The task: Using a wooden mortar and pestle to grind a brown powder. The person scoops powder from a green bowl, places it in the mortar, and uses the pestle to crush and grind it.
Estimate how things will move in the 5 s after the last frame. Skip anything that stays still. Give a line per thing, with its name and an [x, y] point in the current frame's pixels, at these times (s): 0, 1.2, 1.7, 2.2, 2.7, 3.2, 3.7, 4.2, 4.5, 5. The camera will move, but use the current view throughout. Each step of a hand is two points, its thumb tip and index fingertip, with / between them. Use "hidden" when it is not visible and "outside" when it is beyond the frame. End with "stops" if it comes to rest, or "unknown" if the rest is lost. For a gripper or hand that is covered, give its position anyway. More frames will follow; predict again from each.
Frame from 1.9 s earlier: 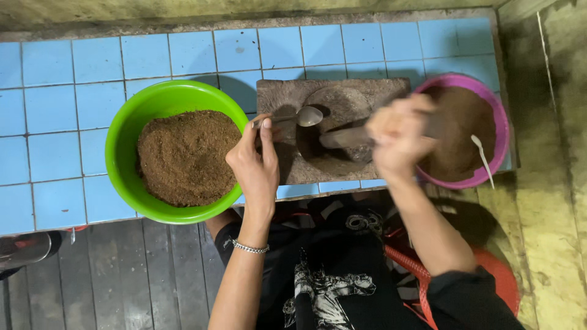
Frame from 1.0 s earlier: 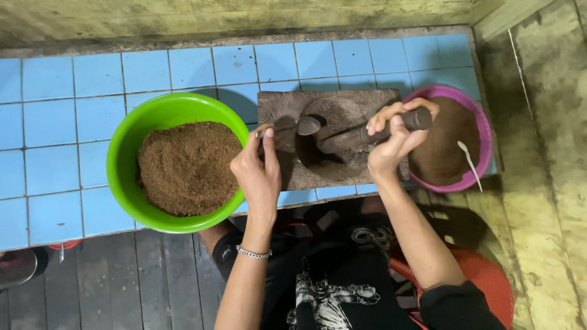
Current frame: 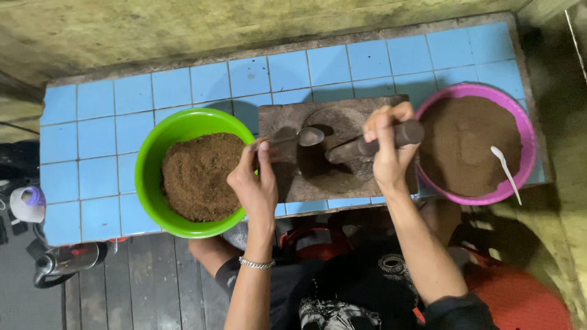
dark wooden pestle: [372, 143] [350, 171] [368, 170] [397, 154] [365, 148] [393, 150] [374, 143] [354, 153] [371, 143] [362, 144]
metal spoon: [292, 139] [287, 140] [283, 140] stops
right hand: [379, 115]/[383, 129] [344, 160]/[349, 182] [409, 155]/[391, 177] [449, 133]/[426, 157] [373, 123]/[372, 147] [461, 140]/[433, 159] [387, 121]/[387, 143] [347, 135]/[356, 160] [386, 118]/[388, 142] [366, 119]/[367, 143]

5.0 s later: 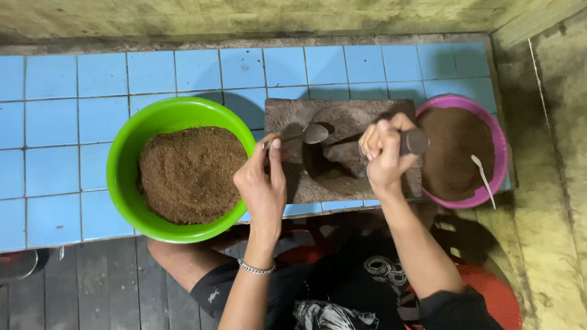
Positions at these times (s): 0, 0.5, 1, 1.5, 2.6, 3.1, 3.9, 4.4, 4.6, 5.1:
dark wooden pestle: [376, 148] [427, 161] [385, 152] [396, 157] [381, 148] [373, 153] [384, 143] [435, 155] [388, 146] [404, 151]
right hand: [382, 123]/[381, 147] [482, 140]/[465, 166] [403, 126]/[403, 150] [415, 136]/[411, 156] [398, 121]/[399, 141] [380, 124]/[379, 151] [400, 112]/[400, 138] [487, 127]/[479, 153] [404, 119]/[401, 139] [438, 124]/[433, 146]

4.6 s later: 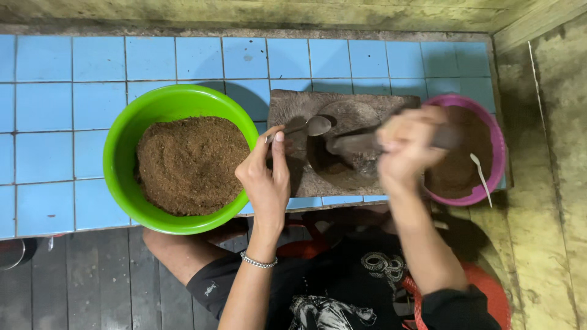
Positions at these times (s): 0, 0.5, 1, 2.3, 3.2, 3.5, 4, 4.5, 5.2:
dark wooden pestle: [393, 141] [408, 146] [386, 144] [429, 146] [405, 147] [390, 142] [422, 169] [405, 157] [394, 155]
right hand: [410, 114]/[406, 134] [443, 120]/[438, 142] [401, 114]/[399, 140] [483, 128]/[461, 150] [449, 121]/[434, 143] [407, 114]/[408, 136] [456, 154]/[451, 170] [428, 134]/[424, 158] [419, 131]/[413, 153]

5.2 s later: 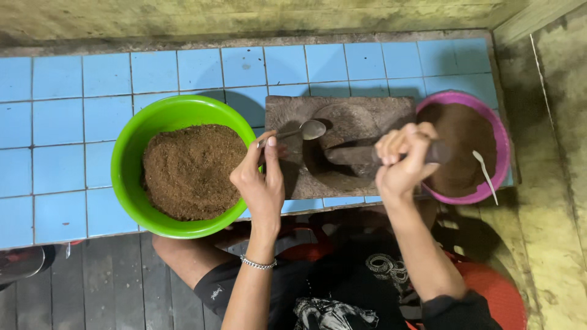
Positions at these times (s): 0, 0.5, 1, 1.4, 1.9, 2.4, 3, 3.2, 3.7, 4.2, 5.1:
dark wooden pestle: [387, 154] [385, 166] [435, 153] [374, 146] [429, 151] [382, 143] [376, 145] [380, 145] [412, 146] [373, 141] [384, 142]
right hand: [411, 130]/[406, 152] [409, 149]/[402, 167] [508, 134]/[475, 159] [382, 121]/[383, 144] [487, 124]/[469, 157] [395, 115]/[395, 138] [384, 120]/[385, 143] [393, 118]/[394, 140] [450, 114]/[443, 142] [365, 138]/[369, 132] [397, 111]/[400, 139]

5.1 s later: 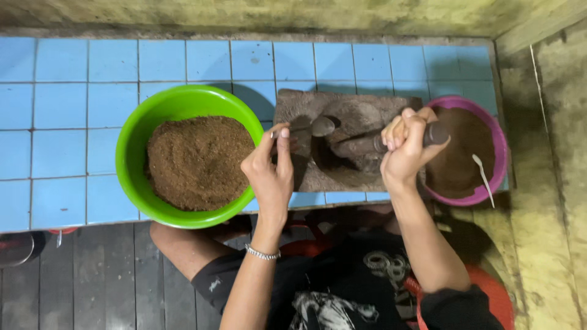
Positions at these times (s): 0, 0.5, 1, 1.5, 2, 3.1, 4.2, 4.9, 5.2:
dark wooden pestle: [392, 140] [427, 141] [391, 147] [399, 146] [401, 149] [422, 143] [391, 149] [389, 146] [385, 150]
right hand: [406, 111]/[408, 138] [476, 110]/[469, 139] [410, 121]/[408, 146] [435, 121]/[431, 143] [433, 124]/[431, 150] [456, 113]/[450, 138] [412, 124]/[409, 150] [403, 124]/[401, 146] [400, 129]/[398, 152]

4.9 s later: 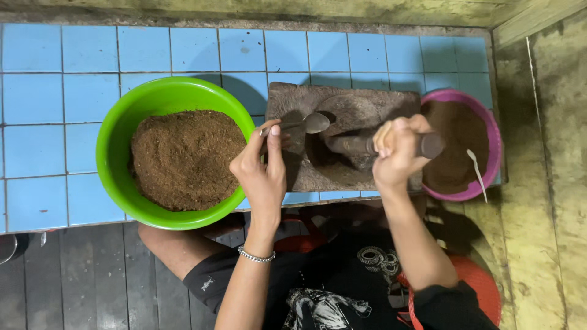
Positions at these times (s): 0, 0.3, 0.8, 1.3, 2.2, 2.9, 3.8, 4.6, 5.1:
dark wooden pestle: [385, 145] [381, 149] [396, 137] [438, 146] [423, 153] [432, 148] [421, 151] [422, 157] [379, 149]
metal spoon: [298, 126] [304, 133] [309, 140] [303, 127] [299, 130] [299, 131] [298, 130] [298, 129] [298, 135]
left hand: [271, 128]/[280, 123] [279, 132]/[290, 127] [274, 144]/[288, 136] [276, 139]/[283, 131] [277, 140]/[288, 130] [277, 141]/[284, 130] stops
right hand: [400, 121]/[397, 144] [397, 127]/[394, 150] [419, 106]/[419, 130] [491, 136]/[479, 160] [479, 143]/[461, 169] [483, 134]/[472, 160] [485, 137]/[466, 158] [480, 144]/[464, 170] [392, 128]/[390, 153]

